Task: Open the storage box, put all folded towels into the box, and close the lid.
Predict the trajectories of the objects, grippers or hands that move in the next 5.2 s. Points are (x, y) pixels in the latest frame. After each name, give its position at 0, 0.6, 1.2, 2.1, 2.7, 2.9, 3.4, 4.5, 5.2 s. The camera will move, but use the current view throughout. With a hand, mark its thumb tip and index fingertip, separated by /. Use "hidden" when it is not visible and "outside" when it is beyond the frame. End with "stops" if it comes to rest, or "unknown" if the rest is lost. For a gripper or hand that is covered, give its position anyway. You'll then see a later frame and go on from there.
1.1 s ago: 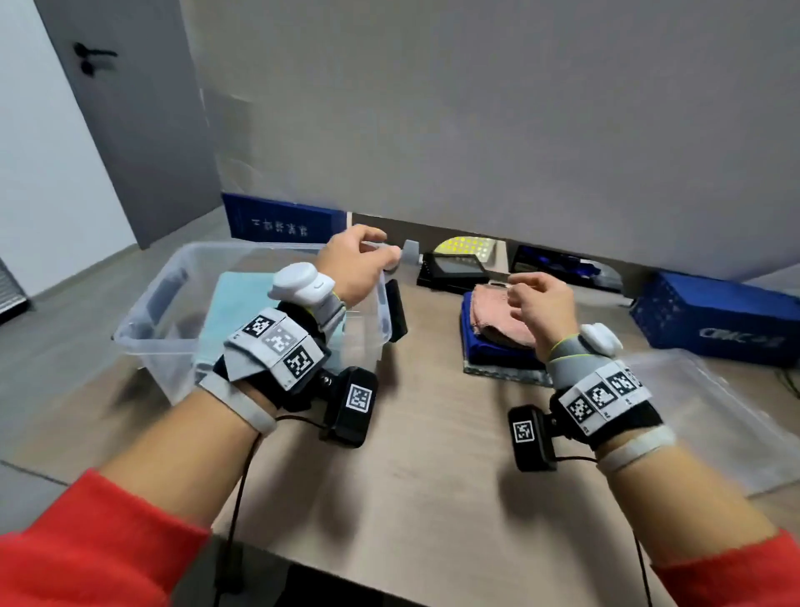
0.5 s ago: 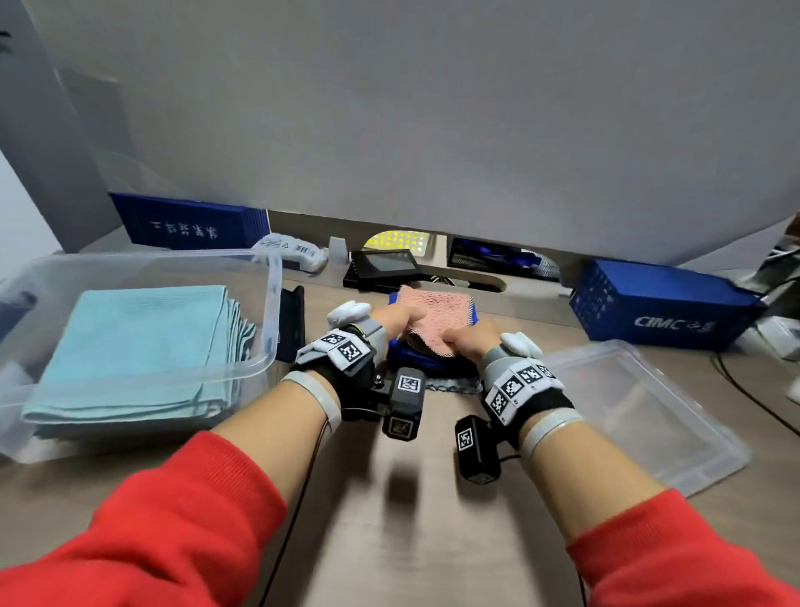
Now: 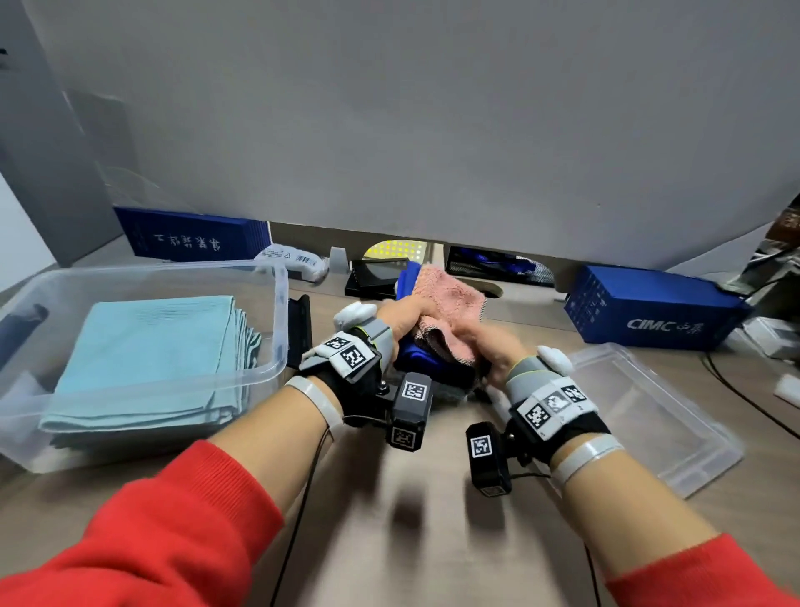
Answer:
stack of folded towels (pink, blue, grey): (440, 323) (239, 237) (102, 329) (126, 354) stops
clear plastic box lid: (640, 415) (640, 415) (640, 415) (640, 415) (640, 415) (640, 415) (504, 439) (480, 427) (343, 284)
left hand: (441, 323)/(434, 321) (243, 224)/(256, 218) (123, 332)/(123, 335) (144, 310)/(161, 286) (445, 399)/(439, 394) (444, 403)/(444, 406) (441, 419)/(401, 371) (421, 383)/(380, 363) (239, 263)/(247, 247)
right hand: (443, 334)/(441, 340) (293, 231)/(279, 240) (160, 337)/(166, 338) (172, 305)/(158, 302) (476, 419)/(497, 416) (459, 404)/(464, 406) (556, 387)/(580, 398) (551, 416)/(565, 421) (470, 309)/(467, 319)

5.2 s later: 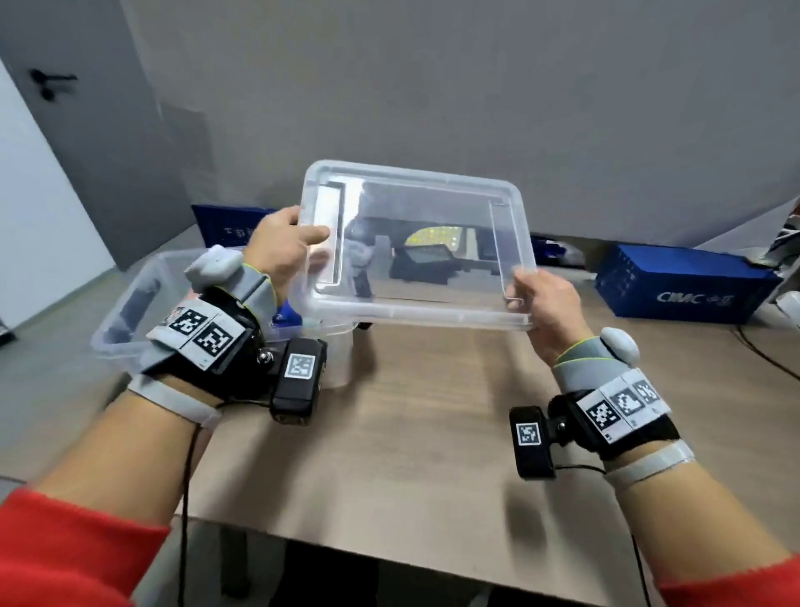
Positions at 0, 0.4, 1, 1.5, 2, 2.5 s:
clear plastic box lid: (415, 245) (228, 264) (231, 291) (240, 286) stops
left hand: (327, 234)/(333, 221) (136, 267)/(141, 259) (135, 301)/(129, 293) (141, 297)/(129, 289) (138, 300)/(137, 292) (157, 288)/(127, 276)
right hand: (515, 272)/(513, 279) (349, 277)/(349, 279) (330, 291)/(330, 290) (331, 289)/(355, 289) (342, 289)/(348, 290) (335, 289)/(330, 284)

